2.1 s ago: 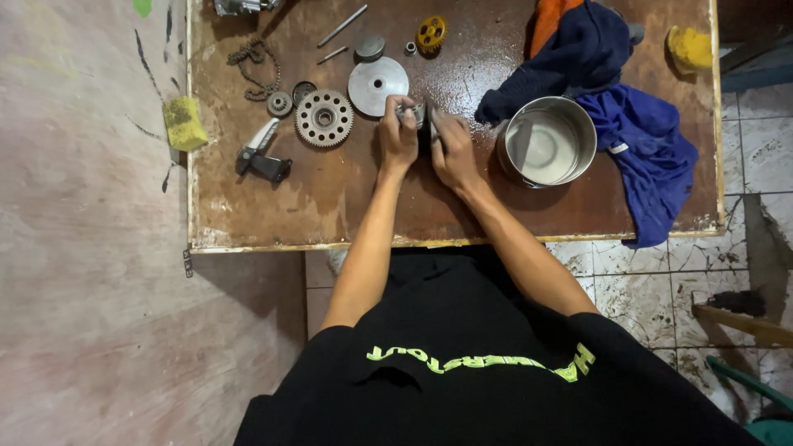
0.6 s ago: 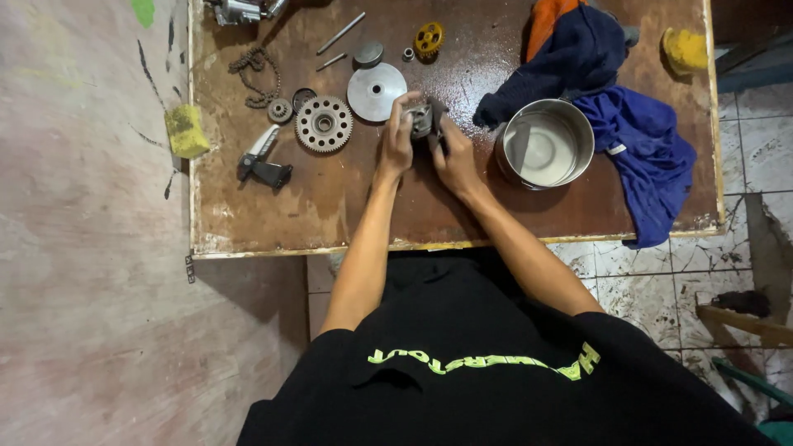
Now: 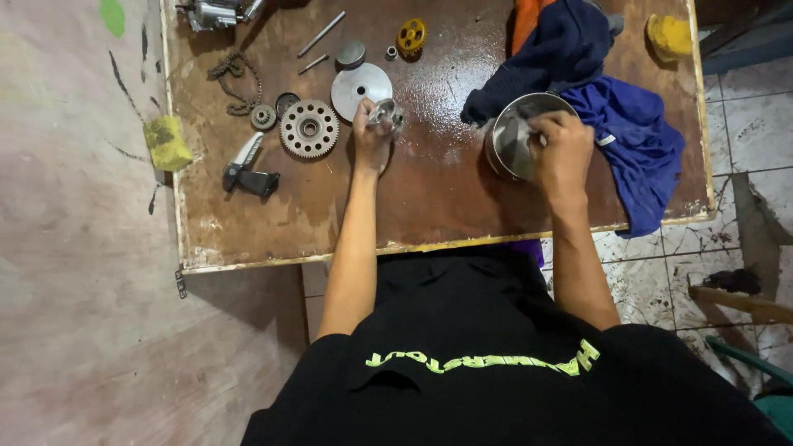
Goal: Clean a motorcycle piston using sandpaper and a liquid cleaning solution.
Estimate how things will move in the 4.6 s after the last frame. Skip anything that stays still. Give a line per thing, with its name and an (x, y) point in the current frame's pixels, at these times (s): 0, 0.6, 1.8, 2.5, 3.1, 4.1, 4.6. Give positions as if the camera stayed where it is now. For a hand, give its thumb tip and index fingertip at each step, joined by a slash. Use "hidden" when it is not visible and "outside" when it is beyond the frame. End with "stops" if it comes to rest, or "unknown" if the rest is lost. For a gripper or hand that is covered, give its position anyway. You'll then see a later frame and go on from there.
silver metal piston: (385, 118) (394, 112) (402, 105) (397, 114) (405, 105) stops
folded dark gray sandpaper: (535, 134) (563, 101) (412, 111) (405, 116) (412, 99) stops
left hand: (388, 118)/(377, 112) (379, 110)/(402, 93) (386, 106)/(397, 88) (388, 108)/(396, 90) (391, 105)/(400, 93) (404, 110)/(400, 97) (401, 107)/(402, 95)
right hand: (533, 131)/(530, 113) (553, 106)/(559, 98) (412, 130)/(408, 99) (408, 126)/(401, 92) (415, 120)/(410, 77) (419, 113)/(411, 99) (425, 117)/(421, 98)

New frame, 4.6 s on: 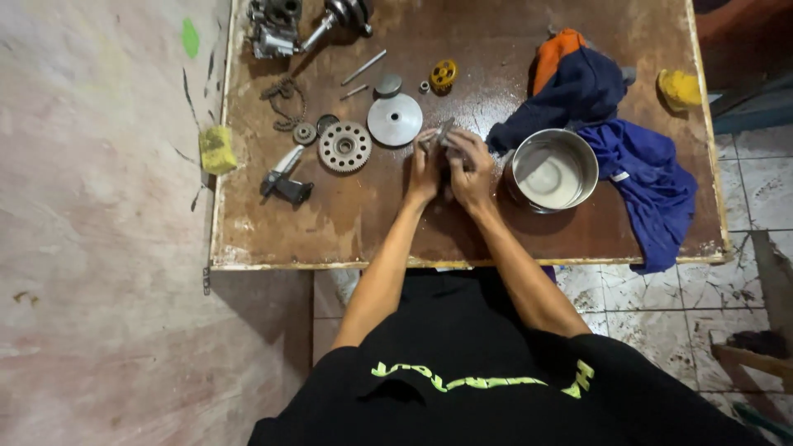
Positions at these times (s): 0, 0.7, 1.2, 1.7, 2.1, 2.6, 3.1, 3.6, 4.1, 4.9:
folded dark gray sandpaper: (446, 135) (444, 137) (441, 134) (436, 138) (443, 139) (442, 142) (520, 143) (539, 168) (487, 149) (468, 138)
left hand: (430, 139)/(432, 129) (431, 141)/(432, 134) (431, 141)/(433, 137) (429, 145)/(433, 135) (430, 142)/(432, 135) (429, 142)/(433, 135) (424, 142)/(431, 136) (437, 149)/(435, 144) (413, 139)/(431, 132) (416, 148)/(425, 145)
right hand: (453, 148)/(451, 132) (454, 142)/(447, 127) (451, 146)/(445, 127) (445, 154)/(441, 132) (451, 157)/(448, 133) (450, 156)/(449, 133) (519, 150)/(521, 135) (531, 179)/(543, 163) (489, 151)/(489, 145) (456, 151)/(455, 127)

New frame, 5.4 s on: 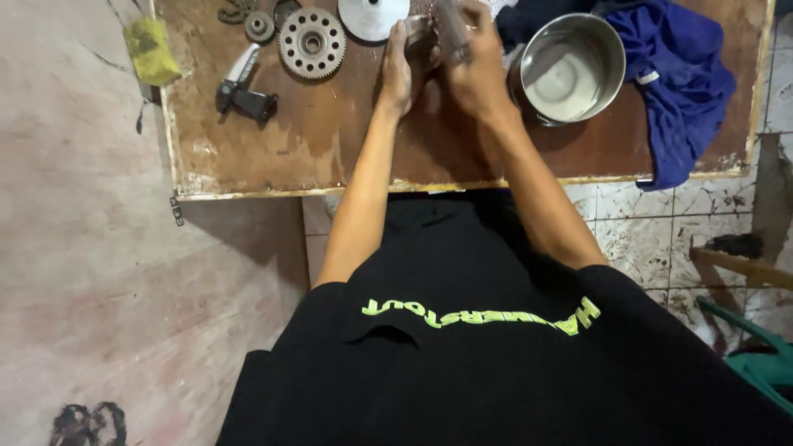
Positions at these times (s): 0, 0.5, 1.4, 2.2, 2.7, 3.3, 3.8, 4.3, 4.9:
silver metal piston: (419, 32) (421, 33) (424, 46) (414, 82) (410, 47) stops
folded dark gray sandpaper: (451, 30) (472, 24) (448, 31) (410, 64) (505, 37) (546, 72) (552, 64) (567, 54) (587, 40)
left hand: (398, 24)/(421, 16) (414, 28)/(429, 6) (395, 28)/(431, 27) (392, 33)/(420, 30) (383, 27)/(417, 41) stops
right hand: (454, 47)/(443, 9) (467, 41)/(467, 17) (453, 45)/(449, 26) (411, 87)/(421, 47) (509, 46)/(509, 27) (552, 87)/(547, 66) (555, 77)/(568, 48) unknown

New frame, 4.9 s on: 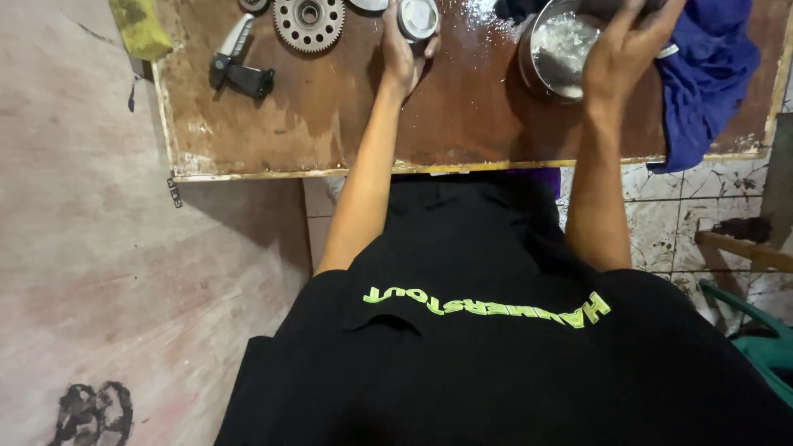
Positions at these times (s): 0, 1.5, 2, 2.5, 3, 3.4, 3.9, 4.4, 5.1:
silver metal piston: (418, 19) (418, 25) (428, 17) (412, 12) outside (430, 27) (432, 11) (429, 7) (439, 16)
folded dark gray sandpaper: (613, 6) (583, 29) (458, 18) (419, 9) (424, 11) (446, 34) (442, 30) (440, 21) (459, 28)
left hand: outside/(426, 12) (386, 5)/(423, 15) (396, 10)/outside outside outside (420, 6)/(425, 7) outside outside outside/(425, 3)
right hand: outside (565, 49)/(579, 27) (450, 26)/outside (433, 15)/outside (445, 12)/outside (453, 38)/(445, 13) (449, 31)/(446, 8) (444, 35)/outside (440, 40)/outside

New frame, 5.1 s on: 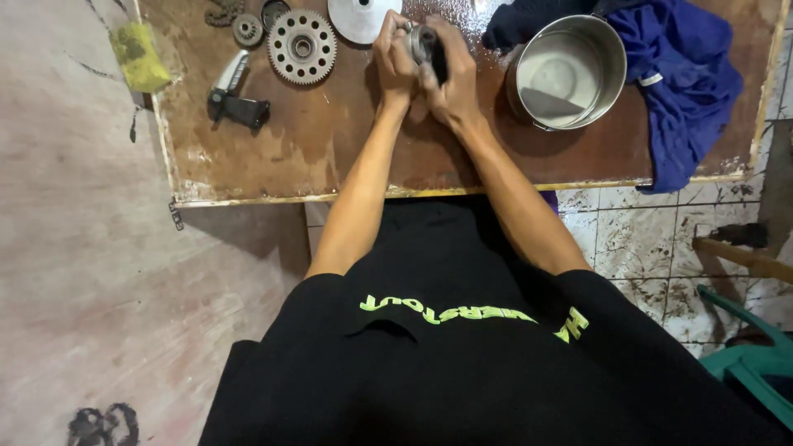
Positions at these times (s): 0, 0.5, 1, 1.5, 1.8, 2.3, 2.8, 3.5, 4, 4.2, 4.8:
silver metal piston: (420, 43) (414, 36) (411, 32) (410, 35) (404, 31) (406, 23) (407, 36) (398, 30) (400, 37) (401, 30) (418, 30)
folded dark gray sandpaper: (437, 57) (428, 50) (431, 57) (423, 40) (456, 43) (566, 65) (585, 19) (421, 44) (431, 8) (415, 45) (441, 11)
left hand: (399, 28)/(406, 31) (400, 22)/(407, 22) (384, 18)/(400, 23) (385, 14)/(407, 15) (376, 11)/(409, 12) (380, 16)/(402, 7) (400, 28)/(409, 4) (360, 12)/(410, 15) (373, 7)/(415, 14) (374, 10)/(411, 16) (389, 8)/(424, 26)
right hand: (419, 69)/(427, 26) (418, 64)/(422, 16) (419, 63)/(420, 24) (434, 62)/(416, 23) (454, 40)/(450, 20) (572, 76)/(575, 61) (592, 42)/(599, 17) (414, 59)/(410, 21) (419, 19)/outside (415, 47)/(406, 24) (444, 26)/(440, 1)

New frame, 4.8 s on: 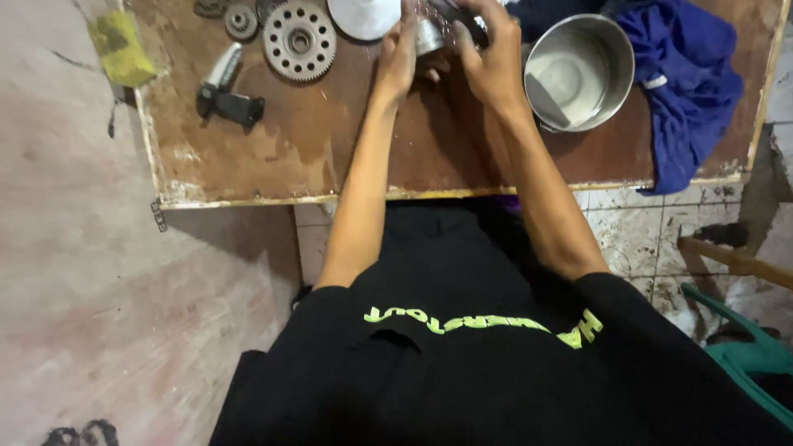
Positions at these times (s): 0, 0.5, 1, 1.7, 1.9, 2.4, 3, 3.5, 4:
silver metal piston: (428, 36) (426, 44) (413, 57) (409, 60) (415, 57) (419, 54) (423, 57) (419, 64) (414, 66)
folded dark gray sandpaper: (456, 17) (431, 28) (418, 56) (408, 66) (418, 56) (434, 46) (435, 48) (429, 57) (418, 63)
left hand: (401, 12)/(434, 32) (392, 31)/(423, 41) (398, 37)/(419, 45) (395, 39)/(415, 47) (398, 44)/(415, 48) (397, 49)/(406, 53) (397, 46)/(407, 53) (394, 52)/(411, 58) (398, 52)/(412, 59)
right hand: (458, 33)/(456, 8) (448, 41)/(440, 27) (427, 62)/(419, 49) (429, 52)/(418, 42) (433, 52)/(424, 39) (429, 50)/(422, 33) (445, 51)/(434, 34) (439, 63)/(430, 47) (435, 60)/(425, 46)

